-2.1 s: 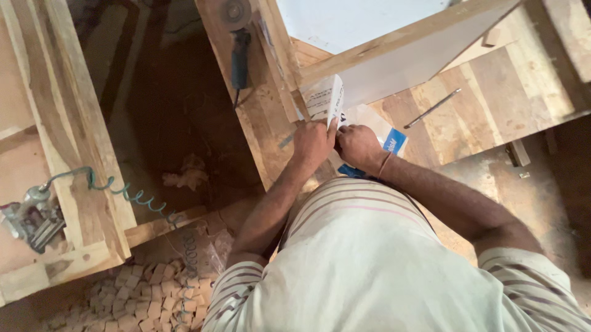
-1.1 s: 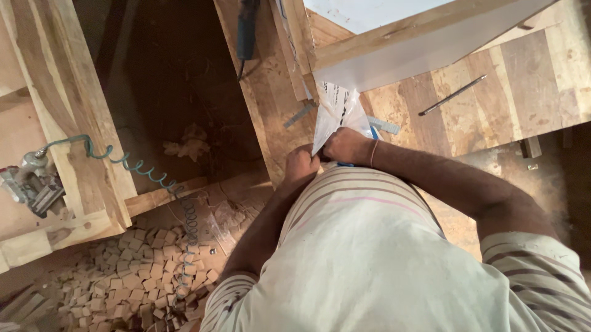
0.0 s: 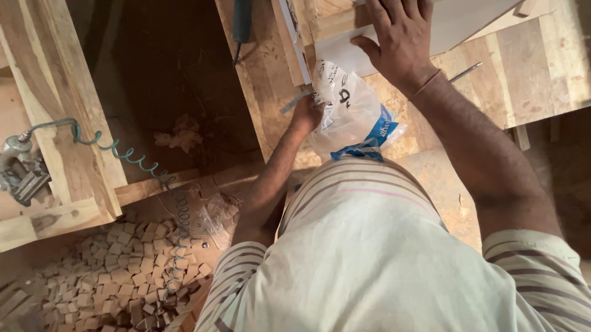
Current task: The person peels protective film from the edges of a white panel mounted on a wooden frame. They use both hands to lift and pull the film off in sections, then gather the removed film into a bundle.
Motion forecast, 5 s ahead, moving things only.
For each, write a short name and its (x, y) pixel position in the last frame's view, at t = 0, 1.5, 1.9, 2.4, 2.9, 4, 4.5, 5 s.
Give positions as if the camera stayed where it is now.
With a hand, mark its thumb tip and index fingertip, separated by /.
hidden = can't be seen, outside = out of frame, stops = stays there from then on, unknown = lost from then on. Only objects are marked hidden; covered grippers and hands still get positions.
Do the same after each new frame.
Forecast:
crumpled white and blue printed film: (351, 115) (333, 112) (328, 110) (318, 102) (309, 109) (250, 151) (307, 198) (263, 205)
left hand: (327, 102)/(324, 91) (331, 108)/(327, 103) (347, 96)/(346, 100) (325, 103)/(322, 100) (310, 112)/(305, 105) (257, 165)/(240, 161) (305, 215)/(298, 205) (260, 217)/(250, 214)
right hand: (364, 45)/outside (337, 119)/(342, 124) (337, 127)/(336, 124) (355, 145)/(360, 143) (373, 174)/(374, 169) (373, 164)/(379, 165) (359, 145)/(365, 143) (336, 116)/(344, 112)

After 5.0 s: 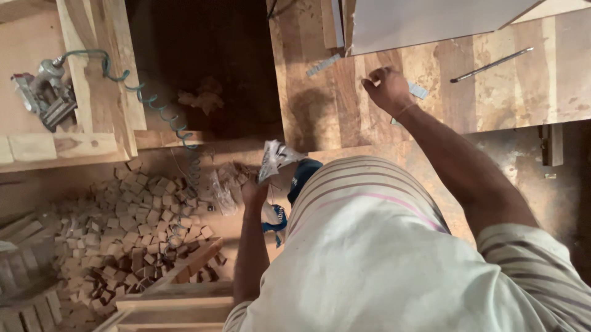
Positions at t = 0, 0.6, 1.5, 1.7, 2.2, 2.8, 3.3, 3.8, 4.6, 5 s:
crumpled white and blue printed film: (274, 166) (210, 140) (219, 144) (213, 135) (224, 128) (223, 119) (226, 127) (221, 125) (227, 118) (225, 126)
left hand: (269, 177)/(260, 173) (207, 141)/(197, 147) (229, 143)/(217, 156) (219, 139)/(216, 151) (229, 138)/(225, 139) (228, 128)/(225, 136) (230, 139)/(224, 141) (229, 131)/(225, 141) (239, 124)/(234, 114) (233, 129)/(236, 129)
right hand: (364, 81)/(373, 79) (354, 50)/(356, 48) (341, 61)/(340, 55) (324, 82)/(332, 89) (353, 51)/(354, 53) (336, 50)/(340, 56) (356, 19)/(359, 21) (341, 49)/(343, 42) (329, 49)/(330, 48) (356, 17)/(363, 19)

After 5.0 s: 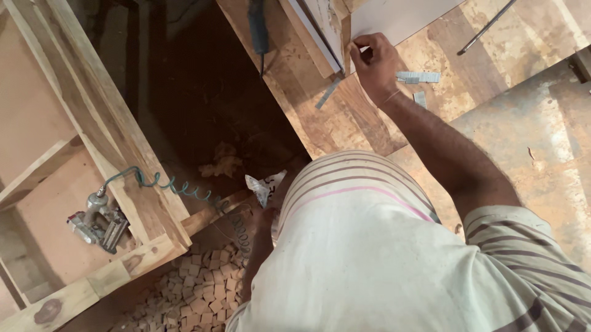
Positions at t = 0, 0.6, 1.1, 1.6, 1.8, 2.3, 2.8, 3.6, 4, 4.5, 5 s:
crumpled white and blue printed film: (265, 188) (248, 182) (227, 137) (211, 148) (214, 147) (272, 127) (241, 38) (221, 44) (233, 20) (243, 10) (251, 17)
teal angle grinder: (258, 23) (258, 23) (258, 23) (258, 23) (258, 23) (258, 23) (258, 23) (256, 11) outside outside outside
left hand: (274, 188)/(275, 186) (265, 193)/(260, 189) (258, 149)/(255, 142) (293, 134)/(295, 123) (276, 134)/(276, 128) (275, 148)/(274, 146) (244, 78)/(243, 76) (275, 13)/(267, 6) outside outside outside
right hand: (352, 45)/(359, 44) (349, 48)/(351, 48) (295, 144)/(306, 129) (307, 138)/(310, 128) (332, 123)/(332, 119) (381, 113)/(384, 113) (370, 98)/(376, 98) (334, 117)/(351, 115) (333, 114)/(342, 116) (325, 120)/(330, 123) (352, 112)/(358, 114)

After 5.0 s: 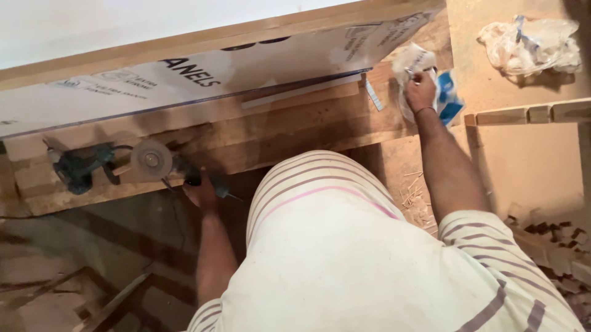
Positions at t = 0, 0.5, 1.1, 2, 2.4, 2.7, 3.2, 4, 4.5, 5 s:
crumpled white and blue printed film: (425, 81) (506, 87) stops
large protective film printed PANELS: (365, 44) (365, 44) (365, 44) (365, 44) (365, 44) (363, 39) (373, 34) (354, 47) (347, 56) (347, 59)
left hand: (203, 166)/(188, 175) (220, 149)/(201, 149) outside outside outside outside (409, 29)/(388, 45) (380, 58)/(375, 64) (364, 69)/(353, 68) (362, 74)/(356, 69)
right hand: (411, 72)/(413, 67) (414, 81)/(417, 83) (420, 34)/(437, 16) (417, 17)/(432, 16) (413, 28)/(424, 28) (398, 39)/(411, 46) (400, 56)/(406, 57) (386, 54)/(380, 59) (392, 61)/(373, 73) (383, 50)/(374, 58)

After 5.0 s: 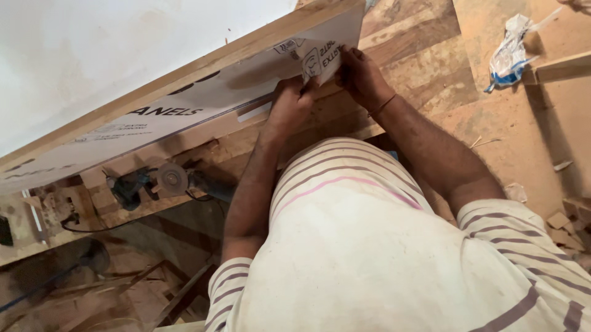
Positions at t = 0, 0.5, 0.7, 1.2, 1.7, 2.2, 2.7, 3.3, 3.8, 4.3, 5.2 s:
large protective film printed PANELS: (319, 61) (321, 67) (324, 62) (323, 60) (317, 61) (325, 67) (320, 69) (324, 71) (324, 77) (324, 82) (341, 51)
left hand: (316, 83)/(314, 77) (327, 87)/(314, 82) (335, 66)/(327, 63) (329, 66)/(324, 66) (318, 75)/(309, 80) (335, 76)/(324, 79) (329, 84)/(325, 78) (323, 88)/(316, 77) (307, 89)/(307, 83) (308, 91)/(311, 76) (326, 86)/(324, 70)
right hand: (347, 48)/(341, 57) (326, 79)/(324, 72) (330, 81)/(321, 78) (347, 50)/(336, 59) (334, 76)/(336, 71) (328, 86)/(328, 93) (343, 61)/(332, 62) (334, 78)/(335, 81) (319, 110)/(321, 116) (342, 91)/(337, 74) (357, 108)/(355, 98)

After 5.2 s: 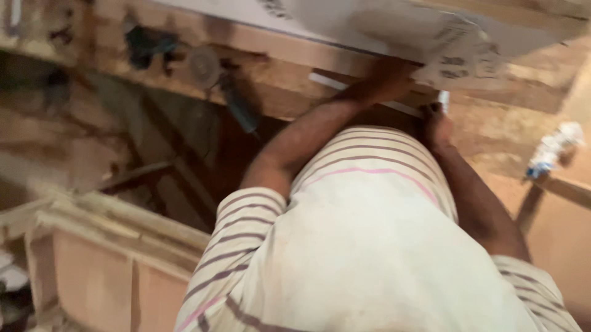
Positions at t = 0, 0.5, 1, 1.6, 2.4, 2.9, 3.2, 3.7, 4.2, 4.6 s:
large protective film printed PANELS: (459, 57) (452, 56) (442, 50) (386, 70) (357, 71) (359, 64) (366, 56) (373, 59) (391, 38) (373, 50)
left hand: (412, 80)/(422, 63) (407, 88)/(409, 74) (399, 81)/(408, 63) (361, 85)/(360, 86) (326, 94)/(331, 83) (367, 49)/(358, 45) (360, 58)/(351, 55) (360, 65)/(345, 66) (348, 80)/(370, 46) (344, 76)/(338, 77)
right hand: (414, 117)/(419, 107) (419, 82)/(445, 69) (422, 60)/(429, 63) (362, 81)/(369, 86) (327, 93)/(331, 87) (357, 98)/(359, 90) (395, 64)/(399, 54) (386, 67)/(392, 62) (364, 43)/(369, 52) (340, 63)/(346, 67)

